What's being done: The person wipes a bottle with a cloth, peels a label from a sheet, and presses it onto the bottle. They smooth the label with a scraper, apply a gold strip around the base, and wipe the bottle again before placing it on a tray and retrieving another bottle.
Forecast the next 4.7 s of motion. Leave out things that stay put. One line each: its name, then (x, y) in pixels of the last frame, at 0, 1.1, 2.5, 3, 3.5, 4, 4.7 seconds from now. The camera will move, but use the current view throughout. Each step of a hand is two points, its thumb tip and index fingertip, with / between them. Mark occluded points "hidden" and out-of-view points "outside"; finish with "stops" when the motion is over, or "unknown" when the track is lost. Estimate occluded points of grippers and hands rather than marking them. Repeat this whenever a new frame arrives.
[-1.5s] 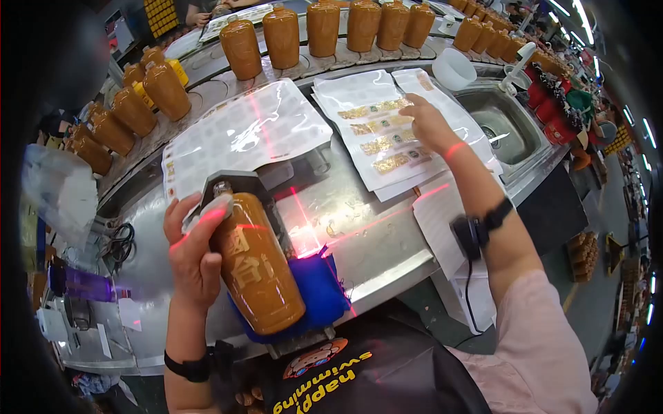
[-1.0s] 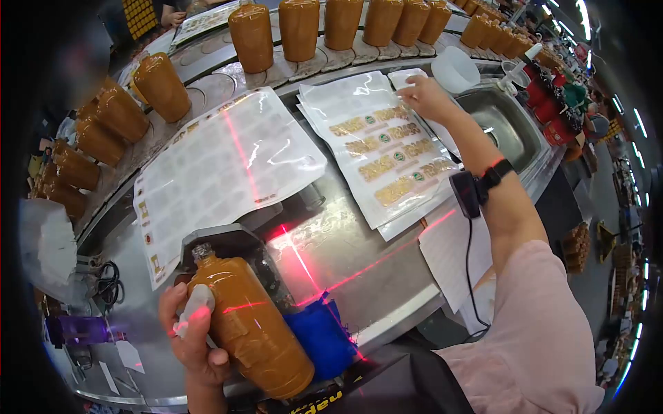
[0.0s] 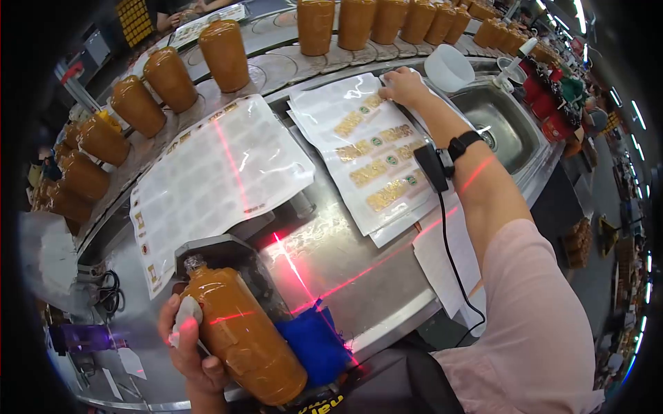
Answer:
gold label with green emblem: (363, 111) outside (264, 374) (265, 372) (267, 363) (265, 370) (265, 369)
dark green scraper: hidden hidden (340, 342) (338, 341) (338, 316) hidden hidden
small white cloth: (186, 318) (215, 404) hidden hidden hidden hidden hidden
left hand: (213, 366)/(189, 315) outside/(240, 394) (226, 381)/(234, 382) (228, 379)/(234, 380) (224, 373)/(227, 363) (257, 401)/(200, 334) (233, 399)/(199, 335)
right hand: (382, 91)/(380, 78) (305, 327)/(324, 314) (310, 354)/(329, 346) (308, 353)/(327, 343) (313, 324)/(321, 312) (282, 375)/(269, 307) (291, 385)/(270, 306)

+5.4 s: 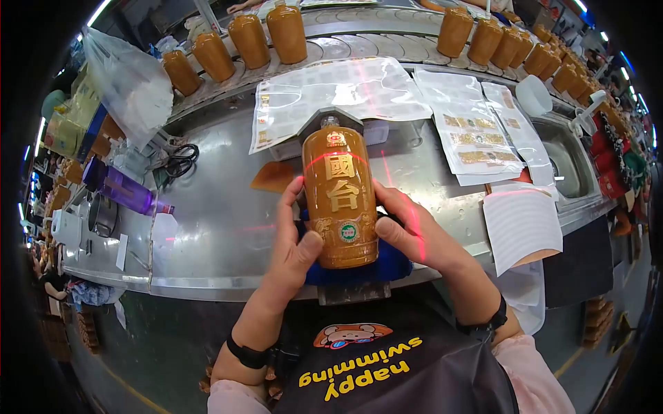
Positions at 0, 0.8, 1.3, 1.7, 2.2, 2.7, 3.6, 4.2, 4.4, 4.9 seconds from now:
dark green scraper: hidden hidden hidden hidden hidden (419, 201) (395, 244) stops
small white cloth: hidden hidden hidden hidden hidden hidden (283, 212) (274, 193) (270, 211) (289, 242)
left hand: (320, 235)/(301, 177) (330, 229)/(300, 177) (337, 228)/(299, 178) (338, 229)/(300, 180) (337, 246)/(303, 186) (346, 272)/(303, 190) (346, 268)/(305, 201) (301, 227)/(303, 213) (303, 239)/(298, 205) (335, 280)/(306, 227)
right hand: (372, 231)/(375, 181) (369, 221)/(366, 184) (360, 230)/(365, 190) (365, 227)/(369, 182) (369, 247)/(375, 184) (401, 211)/(416, 166) (393, 233)/(394, 225) stops

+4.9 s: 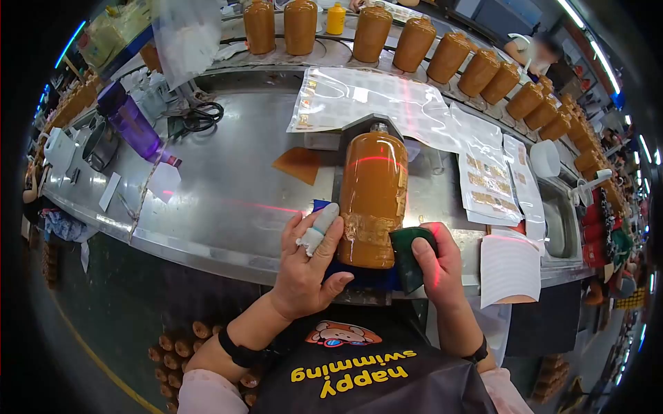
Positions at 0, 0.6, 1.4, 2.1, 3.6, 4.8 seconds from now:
brown ceramic bottle with gold characters: (373, 198) (374, 199) (372, 198) (377, 196) (385, 198) (392, 197)
gold label with green emblem: (371, 229) (372, 229) (369, 229) (380, 231) (368, 228) (386, 233)
dark green scraper: (411, 256) (411, 255) (411, 255) (410, 256) (430, 212) (444, 216)
small white cloth: (317, 229) (322, 233) (315, 228) (336, 220) (331, 190) (352, 183)
left hand: (354, 277)/(338, 219) (360, 281)/(344, 226) (358, 275)/(332, 217) (373, 266)/(360, 211) (365, 244)/(355, 205) (380, 228)/(381, 216)
right hand: (414, 241)/(412, 238) (414, 239)/(412, 236) (413, 241)/(411, 236) (413, 242)/(412, 236) (424, 207)/(414, 186) (440, 213)/(429, 189)

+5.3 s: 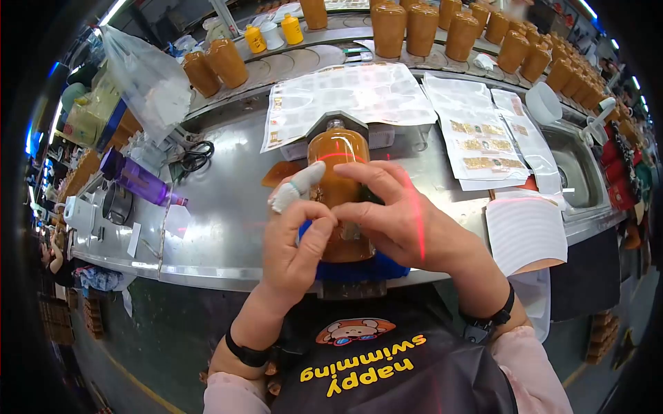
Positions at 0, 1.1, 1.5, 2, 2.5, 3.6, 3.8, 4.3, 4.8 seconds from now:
gold label with green emblem: (345, 227) (341, 225) (346, 225) (347, 224) (341, 224) (333, 225) (325, 228) (339, 227) (345, 224)
dark green scraper: (373, 196) (395, 218) (398, 220) (398, 220) (379, 221) (361, 223) (347, 217) (365, 173) (343, 201)
small white cloth: (296, 186) hidden hidden hidden (302, 201) (297, 210) (295, 209) (293, 208) (291, 213)
left hand: (329, 224)/(328, 219) (326, 217)/(306, 175) (329, 210)/(307, 173) (336, 210)/(308, 173) (368, 268)/(315, 191) (352, 259)/(307, 194) (356, 260)/(306, 192) (357, 261)/(303, 189) (354, 261)/(302, 195)
right hand: (370, 225)/(348, 215) (368, 221)/(377, 223) (371, 220)/(379, 223) (371, 221)/(377, 220) (381, 207)/(386, 188) (359, 235)/(356, 216) (348, 224)/(345, 206) (361, 186)/(365, 172) (359, 208)/(347, 194)

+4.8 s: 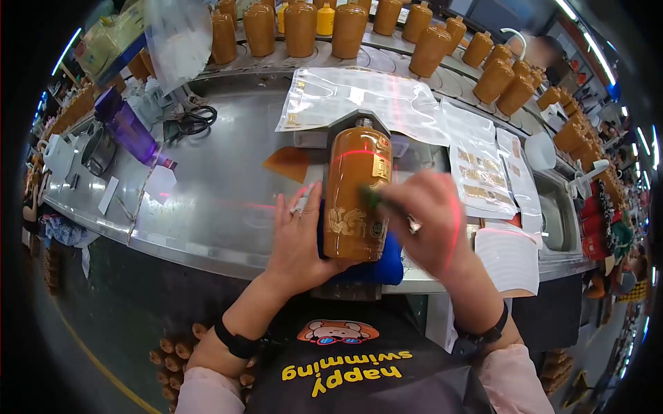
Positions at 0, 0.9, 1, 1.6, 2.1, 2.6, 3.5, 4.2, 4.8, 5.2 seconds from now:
gold label with green emblem: (357, 224) (364, 220) (363, 221) (370, 225) (357, 223) (337, 218) (336, 212) (334, 210) (328, 210) (326, 209)
dark green scraper: (375, 200) (358, 249) (369, 276) (403, 238) (405, 245) (465, 247) hidden hidden (578, 347) (536, 327)
small white cloth: (302, 201) (308, 199) (307, 199) (310, 208) (314, 213) hidden hidden hidden hidden hidden
white cover sheet: (508, 259) (508, 259) (508, 259) (508, 259) (508, 259) (508, 259) (516, 270) (521, 277) (584, 310) (519, 333)
left hand: (356, 261)/(320, 185) (358, 256)/(325, 184) (355, 258)/(324, 186) (362, 265)/(324, 192) (349, 261)/(318, 200) (335, 255)/(311, 204) (330, 250)/(319, 207) (330, 249)/(316, 206) (324, 246)/(312, 207) unknown
right hand: (387, 210)/(385, 193) (372, 266)/(365, 250) (375, 283)/(361, 267) (408, 224)/(407, 221) (406, 233)/(406, 234) (465, 247)/(469, 234) (489, 298)/(491, 296) (490, 300)/(490, 297) (588, 349)/(590, 343) (551, 310)/(554, 300)

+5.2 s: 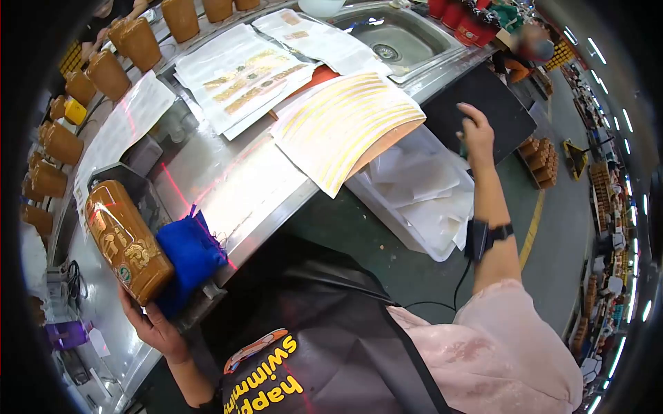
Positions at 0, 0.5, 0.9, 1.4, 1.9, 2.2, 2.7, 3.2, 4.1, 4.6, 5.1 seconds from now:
brown ceramic bottle with gold characters: (127, 241) (127, 241) (127, 239) (116, 248) stops
gold label with green emblem: (125, 273) (125, 273) (129, 270) (134, 262) (131, 268) stops
dark green scraper: (464, 148) (389, 136) (317, 155) (166, 218) (136, 254) (148, 260) (165, 256) (168, 259) hidden hidden hidden
small white cloth: hidden hidden (130, 307) (117, 295) (108, 302) (113, 301) hidden hidden hidden (111, 289) (138, 320)
thin gold strip: (371, 139) (364, 146) (366, 157) (232, 216) (200, 258) (201, 255) (208, 247) (207, 249) (206, 251) stops
right hand: (465, 120)/(459, 107) (371, 162)/(366, 149) (364, 163)/(367, 161) (181, 257)/(174, 257) (149, 290)/(150, 281) (150, 283)/(154, 275) (160, 275)/(165, 265) (160, 275)/(164, 266) (145, 272)/(162, 270) (155, 287)/(163, 267) (156, 285)/(163, 267)

